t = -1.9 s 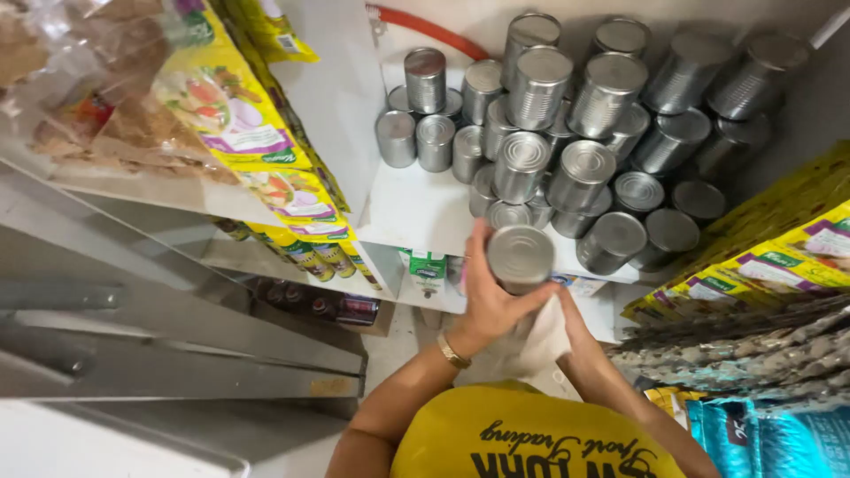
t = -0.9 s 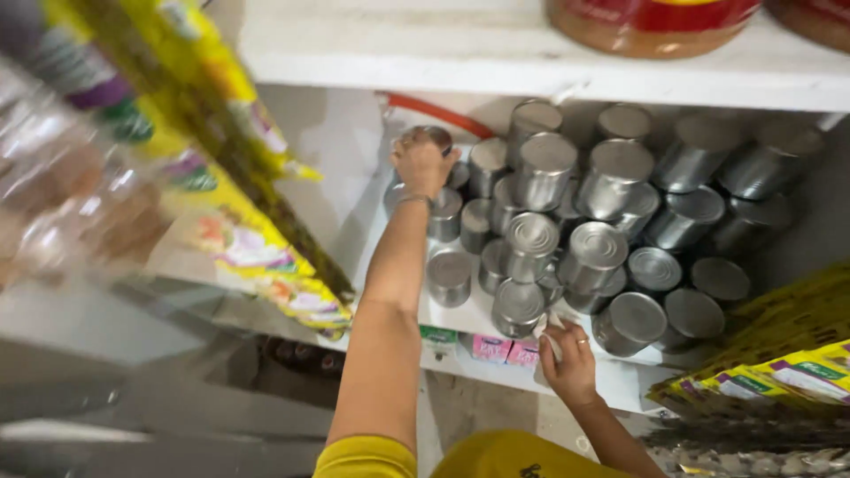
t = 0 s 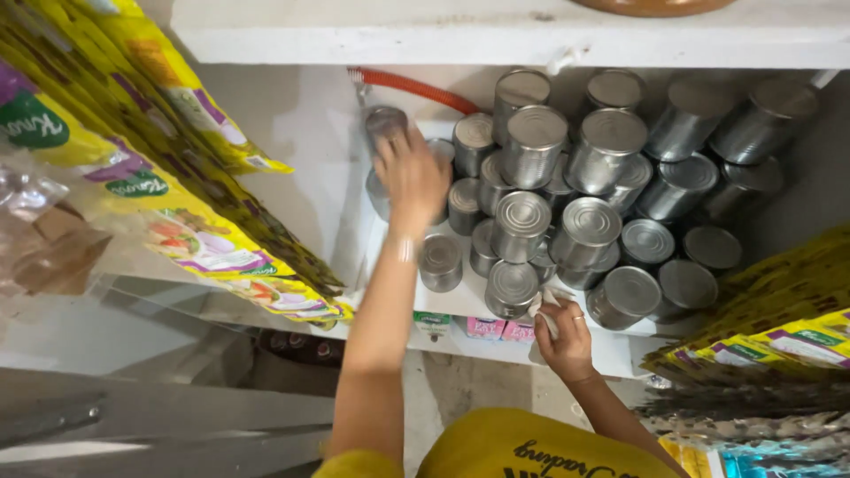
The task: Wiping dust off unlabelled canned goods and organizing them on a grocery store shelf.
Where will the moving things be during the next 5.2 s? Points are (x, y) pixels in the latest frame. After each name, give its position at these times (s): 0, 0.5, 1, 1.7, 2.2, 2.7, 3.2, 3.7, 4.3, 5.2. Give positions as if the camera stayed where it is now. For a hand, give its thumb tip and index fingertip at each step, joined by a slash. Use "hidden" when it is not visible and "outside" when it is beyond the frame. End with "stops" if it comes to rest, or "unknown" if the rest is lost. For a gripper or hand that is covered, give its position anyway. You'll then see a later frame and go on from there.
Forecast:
white wiping cloth: (543, 308) (547, 304) (543, 309) (546, 309) (545, 347) (543, 389) (542, 436) (539, 327) (543, 347) (554, 366)
unlabelled silver can: (440, 262) (437, 231) (434, 147) (428, 133) stops
unlabelled silver can: (623, 297) (623, 297) (623, 297) (623, 297) (625, 293) (633, 336) (554, 357) (520, 353) (521, 364) (525, 354)
left hand: (444, 162)/(412, 132) (450, 255)/(432, 196) (438, 165)/(428, 95) (474, 187)/(453, 152) (635, 327)/(650, 267) (645, 377)/(656, 307) (592, 410)/(543, 326) (544, 387)/(512, 326) (539, 392)/(521, 328) (518, 353)/(524, 327)
right hand: (538, 317)/(545, 306) (538, 320)/(543, 310) (537, 320)/(543, 310) (535, 322)/(539, 310) (521, 330)/(525, 306) (557, 329)/(554, 297) (587, 345)/(553, 333) (547, 389)/(543, 370) (549, 384)/(538, 371) (568, 344)/(557, 325)

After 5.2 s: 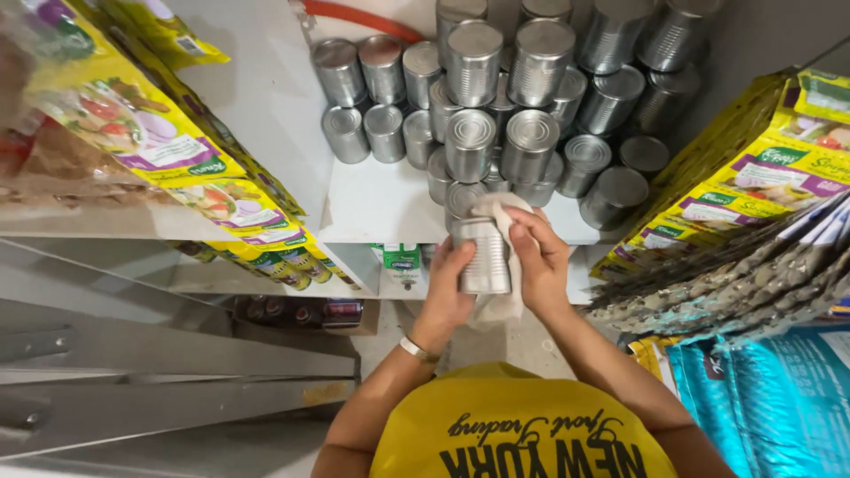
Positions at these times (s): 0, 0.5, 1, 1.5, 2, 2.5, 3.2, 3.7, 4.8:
white wiping cloth: (505, 252) (519, 258) (505, 293) (489, 308) (515, 294) (565, 286) (579, 307) (617, 323) (497, 244)
unlabelled silver can: (482, 256) (493, 255) (477, 244) (461, 237) (386, 141) (349, 93) (354, 99) stops
unlabelled silver can: (614, 198) (614, 198) (614, 198) (614, 198) (614, 198) (614, 198) (627, 192) (608, 212) (483, 268)
left hand: (474, 248)/(480, 231) (475, 246)/(485, 246) (462, 237)/(473, 227) (486, 256)/(415, 220) (424, 155)/(338, 133) (379, 108)/(310, 82) (617, 207)/(637, 151) (605, 233)/(609, 179) (503, 297)/(461, 219)
right hand: (515, 229)/(505, 216) (519, 228)/(512, 219) (512, 222)/(495, 207) (494, 309)/(488, 261) (530, 253)/(508, 252) (587, 252)/(559, 254) (595, 280)/(578, 265) (641, 303)/(618, 287) (496, 270)/(491, 262)

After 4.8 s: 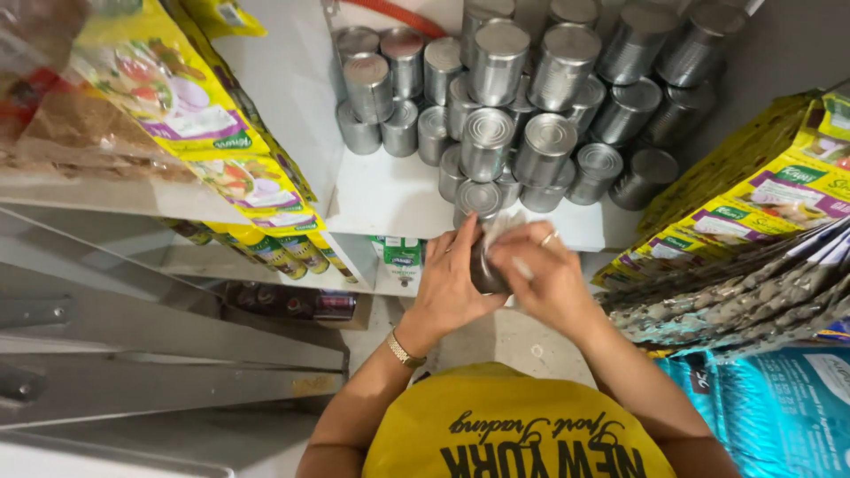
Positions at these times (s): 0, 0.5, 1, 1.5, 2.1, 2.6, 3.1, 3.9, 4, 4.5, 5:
white wiping cloth: (506, 239) (502, 243) (520, 261) (503, 242) (514, 240) (515, 247) (529, 251) (494, 279) (502, 265) (476, 297) (528, 308)
unlabelled silver can: (486, 263) (484, 259) (486, 252) (476, 249) (487, 257) (487, 256) (497, 264) (467, 218) (466, 228) (457, 226) (414, 100)
left hand: (506, 292)/(471, 212) (494, 288)/(468, 210) (498, 284)/(462, 203) (490, 280)/(452, 200) (507, 274)/(472, 218) (477, 238)/(477, 222) (494, 237)/(487, 232) (447, 203)/(458, 202) (450, 210)/(459, 208) (459, 228)/(418, 202) (444, 111)/(388, 85)
right hand: (503, 265)/(499, 256) (505, 262)/(497, 254) (518, 245)/(516, 238) (505, 278)/(498, 266) (534, 247)/(526, 220) (522, 242)/(518, 212) (540, 235)/(531, 213) (504, 255)/(512, 239) (509, 240)/(522, 229) (486, 262)/(489, 235) (541, 275)/(540, 268)

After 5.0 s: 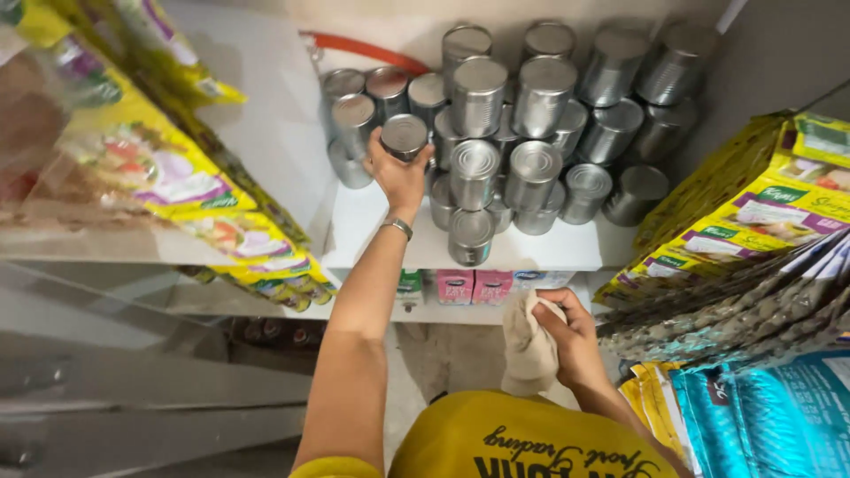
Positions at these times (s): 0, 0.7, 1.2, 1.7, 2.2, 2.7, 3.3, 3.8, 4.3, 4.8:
white wiping cloth: (529, 343) (558, 340) (563, 342) (569, 345) (590, 350) (635, 294) (549, 333) (517, 302) (531, 335) (510, 305)
unlabelled silver can: (531, 174) (531, 174) (531, 174) (531, 174) (538, 169) (565, 258) (504, 300) (500, 317) (478, 306) (477, 298)
left hand: (434, 149)/(378, 127) (416, 143)/(380, 129) (484, 252)/(440, 223) (565, 201)/(531, 149) (561, 191)/(514, 155) (566, 289)/(548, 223) (518, 328)/(496, 272) (512, 341)/(489, 282) (503, 337)/(466, 278) (495, 318)/(473, 282)
right hand: (540, 308)/(539, 300) (566, 307)/(566, 304) (594, 303)/(576, 297) (592, 326)/(582, 307) (620, 336)/(615, 318) (650, 291)/(672, 270) (536, 323)/(531, 308) (516, 308)/(513, 295) (514, 329)/(509, 314) (506, 330)/(498, 301)

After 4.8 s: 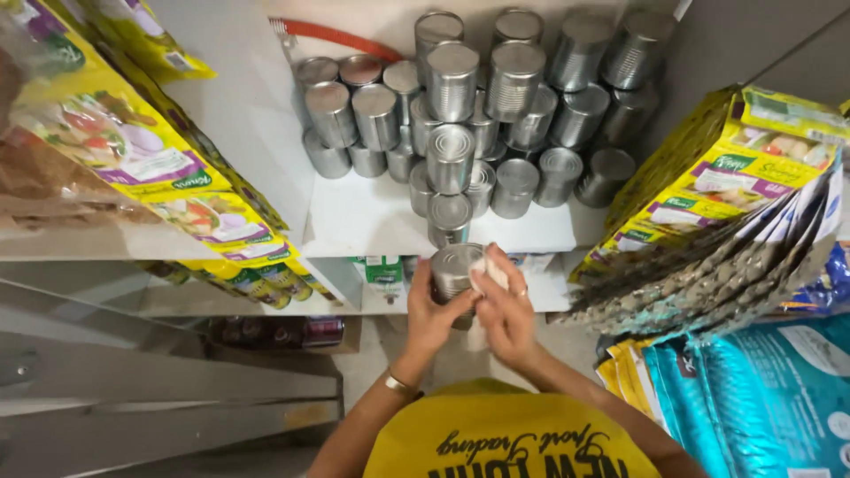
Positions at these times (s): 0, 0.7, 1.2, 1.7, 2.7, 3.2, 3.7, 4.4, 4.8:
white wiping cloth: (489, 276) (489, 298) (474, 340) (475, 340) (532, 297) (542, 299) (557, 276) (471, 250) (503, 267)
unlabelled silver can: (457, 274) (462, 289) (448, 270) (436, 252) (311, 49) (321, 57) stops
unlabelled silver can: (450, 158) (450, 158) (450, 158) (450, 158) (450, 158) (452, 161) (467, 191) (442, 258) (448, 260)
left hand: (474, 291)/(452, 259) (469, 276)/(444, 254) (452, 267)/(415, 242) (460, 259)/(403, 226) (339, 53)/(273, 35) (466, 159)/(417, 128) (482, 213)/(439, 167) (462, 282)/(422, 227) (472, 288)/(429, 235)
right hand: (486, 301)/(477, 272) (491, 282)/(482, 257) (485, 284)/(462, 276) (492, 280)/(472, 275) (549, 267)/(533, 260) (562, 268)/(544, 255) (582, 247)/(571, 238) (477, 270)/(467, 261) (489, 242)/(481, 230)

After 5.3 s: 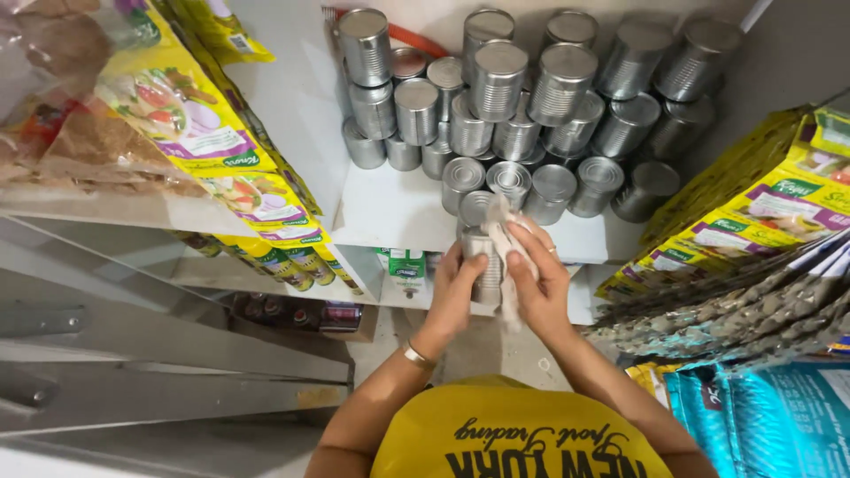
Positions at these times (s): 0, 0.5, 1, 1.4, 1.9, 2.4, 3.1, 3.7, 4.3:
white wiping cloth: (506, 255) (509, 314) (496, 323) (548, 314) (580, 314) (594, 319) (553, 268) (554, 290) (527, 286)
unlabelled silver can: (482, 264) (490, 267) (484, 234) (422, 71) (424, 42) (431, 49) stops
unlabelled silver can: (477, 211) (477, 211) (477, 211) (477, 211) (477, 211) (477, 211) (514, 268) (512, 275) (499, 276)
left hand: (479, 257)/(489, 242) (489, 258)/(498, 253) (499, 247)/(455, 209) (452, 81)/(392, 48) (453, 55)/(394, 27) (484, 209)/(429, 178) (527, 292)/(500, 245) (522, 302)/(496, 248) (514, 309)/(490, 251)
right hand: (512, 256)/(511, 228) (531, 250)/(514, 233) (512, 257)/(488, 255) (564, 283)/(550, 275) (598, 286)/(586, 280) (615, 286)/(595, 279) (548, 261)/(558, 240) (544, 279)/(542, 267) (528, 297)/(526, 287)

